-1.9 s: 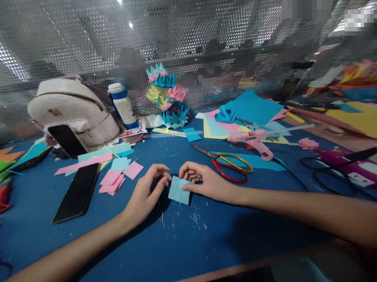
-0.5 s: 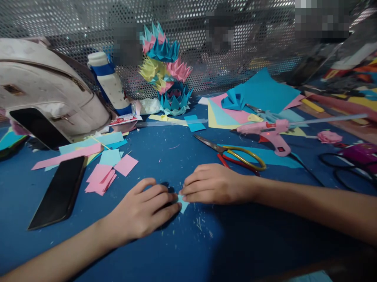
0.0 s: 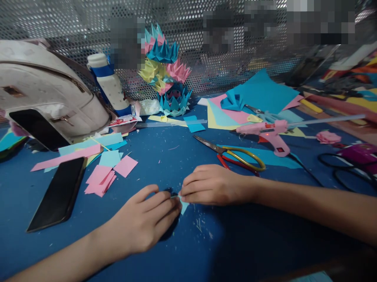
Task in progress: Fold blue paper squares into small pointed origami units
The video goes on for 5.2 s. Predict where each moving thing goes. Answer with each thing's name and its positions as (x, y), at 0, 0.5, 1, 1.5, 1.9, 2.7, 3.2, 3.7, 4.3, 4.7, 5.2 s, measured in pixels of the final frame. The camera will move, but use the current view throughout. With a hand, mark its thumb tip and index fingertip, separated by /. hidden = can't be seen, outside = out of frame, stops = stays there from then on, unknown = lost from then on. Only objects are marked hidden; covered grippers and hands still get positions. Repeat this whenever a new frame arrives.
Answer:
small light blue paper square: (183, 204) (176, 203) (181, 203) (181, 202) (182, 199) (183, 203) (183, 202) (182, 203) (183, 201) (182, 202) (183, 192)
left hand: (174, 215)/(182, 207) (169, 233)/(181, 213) (171, 226)/(182, 210) (176, 201)/(176, 192) (172, 190)/(170, 197) (173, 208)/(183, 206) (174, 208)/(185, 207) (170, 222)/(180, 207) (171, 229)/(180, 209) (177, 203)/(172, 198) (171, 199)/(182, 196)
right hand: (191, 200)/(184, 201) (179, 213)/(168, 198) (197, 206)/(198, 199) (180, 201)/(184, 193) (186, 200)/(202, 199) (202, 202)/(183, 201) (195, 199)/(183, 200) (196, 206)/(186, 204) (205, 198)/(201, 194) (188, 207)/(191, 191) (187, 187)/(198, 190)

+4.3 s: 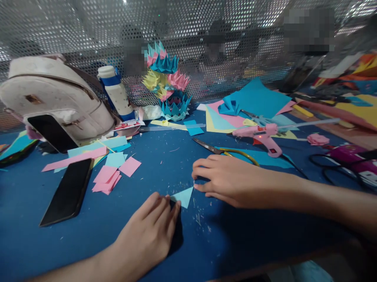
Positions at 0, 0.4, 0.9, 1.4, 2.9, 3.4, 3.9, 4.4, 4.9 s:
small light blue paper square: (184, 197) (183, 198) (184, 188) (185, 187) (187, 203) stops
left hand: (173, 220)/(181, 204) (178, 198)/(174, 194) (173, 194)/(183, 192) (170, 192)/(183, 191) (175, 214)/(185, 202) stops
right hand: (204, 194)/(200, 191) (188, 202)/(191, 188) (188, 184)/(197, 187) (190, 181)/(192, 182) (189, 193)/(187, 193) (189, 187)/(194, 190) (191, 196)/(185, 196) (192, 197)/(183, 197) (191, 198)/(182, 199)

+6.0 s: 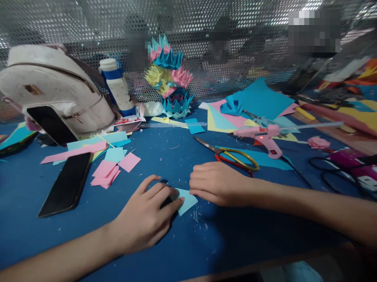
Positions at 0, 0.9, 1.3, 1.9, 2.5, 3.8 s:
small light blue paper square: (187, 201) (194, 205) (194, 204) (193, 207) (193, 207) (190, 202)
left hand: (172, 211)/(185, 200) (173, 218)/(195, 212) (175, 219)/(190, 209) (172, 220)/(189, 209) (172, 220)/(188, 209) (174, 212)/(188, 199)
right hand: (191, 193)/(198, 194) (185, 191)/(184, 195) (192, 196)/(189, 189) (196, 201)/(190, 200) (195, 201)/(190, 201) (194, 192)/(199, 193)

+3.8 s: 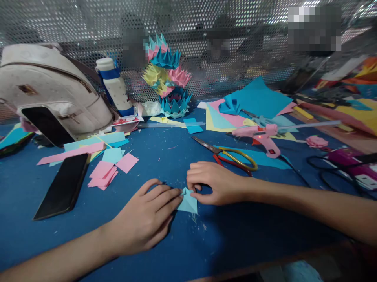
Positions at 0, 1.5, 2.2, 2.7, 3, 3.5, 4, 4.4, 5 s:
left hand: (172, 213)/(185, 199) (165, 213)/(184, 209) (165, 217)/(184, 206) (170, 217)/(187, 201) (172, 216)/(185, 198) (171, 216)/(185, 198) (175, 218)/(191, 196) (174, 217)/(192, 197) (172, 216)/(190, 196)
right hand: (192, 192)/(197, 193) (192, 197)/(182, 194) (192, 195)/(187, 191) (191, 194)/(197, 192) (187, 190)/(189, 191) (193, 194)/(190, 193) (193, 193)/(188, 194) (193, 193)/(189, 194) (201, 195)/(212, 195)

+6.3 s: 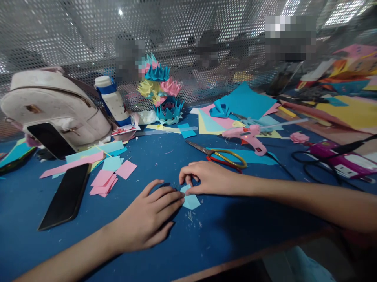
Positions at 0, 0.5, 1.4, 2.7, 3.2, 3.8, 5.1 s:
left hand: (172, 217)/(188, 202) (171, 217)/(187, 202) (168, 216)/(181, 205) (170, 214)/(182, 203) (171, 213)/(183, 204) (173, 214)/(189, 196) (188, 197)/(188, 190)
right hand: (187, 193)/(183, 186) (188, 195)/(191, 186) (190, 196)/(187, 196) (202, 196)/(191, 198) (202, 196)/(190, 198) (201, 198)/(191, 201) (203, 197)/(200, 199)

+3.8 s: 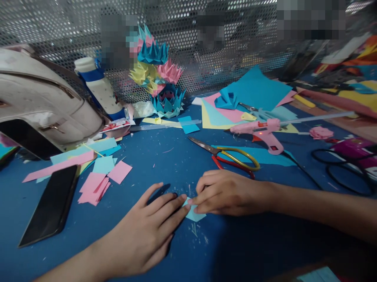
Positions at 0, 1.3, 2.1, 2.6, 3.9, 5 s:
small light blue paper square: (194, 211) (196, 214) (197, 210) (196, 206) (198, 218) (195, 212)
left hand: (174, 230)/(193, 207) (191, 208)/(191, 199) (200, 198)/(194, 192) (201, 203)/(193, 195) (183, 231)/(199, 217) (184, 242)/(202, 224)
right hand: (208, 215)/(195, 214) (210, 214)/(206, 212) (210, 215)/(202, 216) (210, 221)/(206, 215) (199, 218)/(201, 217) (197, 211)/(197, 208)

